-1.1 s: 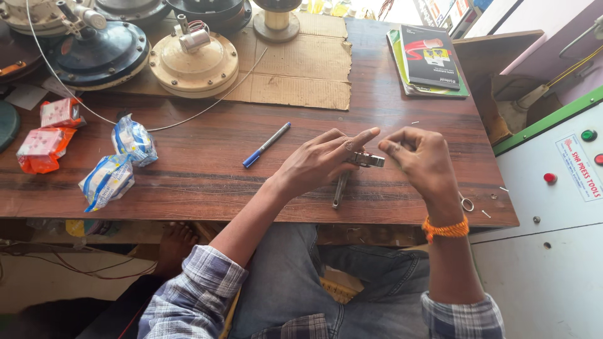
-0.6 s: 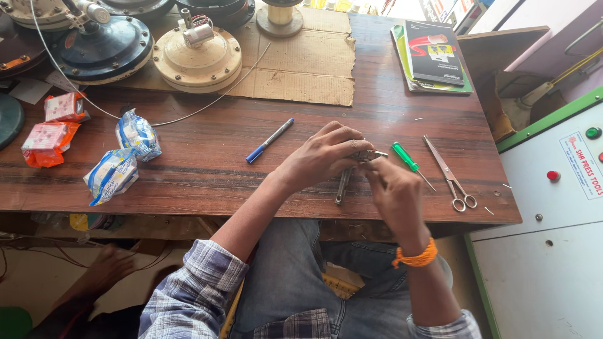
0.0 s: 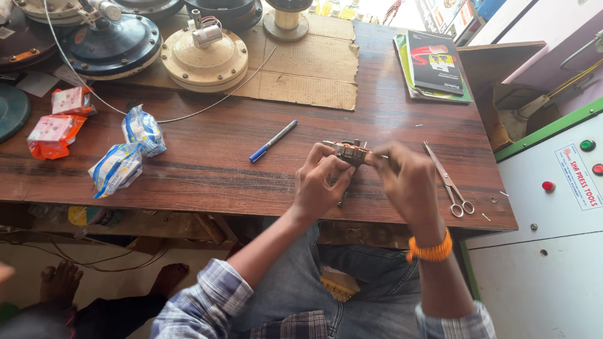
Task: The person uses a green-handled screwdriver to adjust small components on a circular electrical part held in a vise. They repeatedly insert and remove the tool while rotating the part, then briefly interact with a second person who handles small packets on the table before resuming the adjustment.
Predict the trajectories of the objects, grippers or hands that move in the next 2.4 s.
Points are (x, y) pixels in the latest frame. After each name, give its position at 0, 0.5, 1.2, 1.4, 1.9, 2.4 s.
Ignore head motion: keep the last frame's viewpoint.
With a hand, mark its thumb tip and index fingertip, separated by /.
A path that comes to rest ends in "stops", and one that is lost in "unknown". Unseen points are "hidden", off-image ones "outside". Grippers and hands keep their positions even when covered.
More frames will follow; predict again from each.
blue and grey pen: (273, 141) (273, 141) (273, 141) (273, 141) (270, 140) (240, 123)
left hand: (353, 168)/(347, 166) (357, 164)/(352, 153) (363, 166)/(377, 142) (347, 164)/(365, 129) (266, 160)/(264, 137) (235, 140)/(231, 127)
right hand: (373, 159)/(375, 156) (373, 138)/(375, 136) (365, 177)/(367, 171) (357, 190)/(359, 185) (362, 276)/(369, 270) (479, 83)/(473, 97)

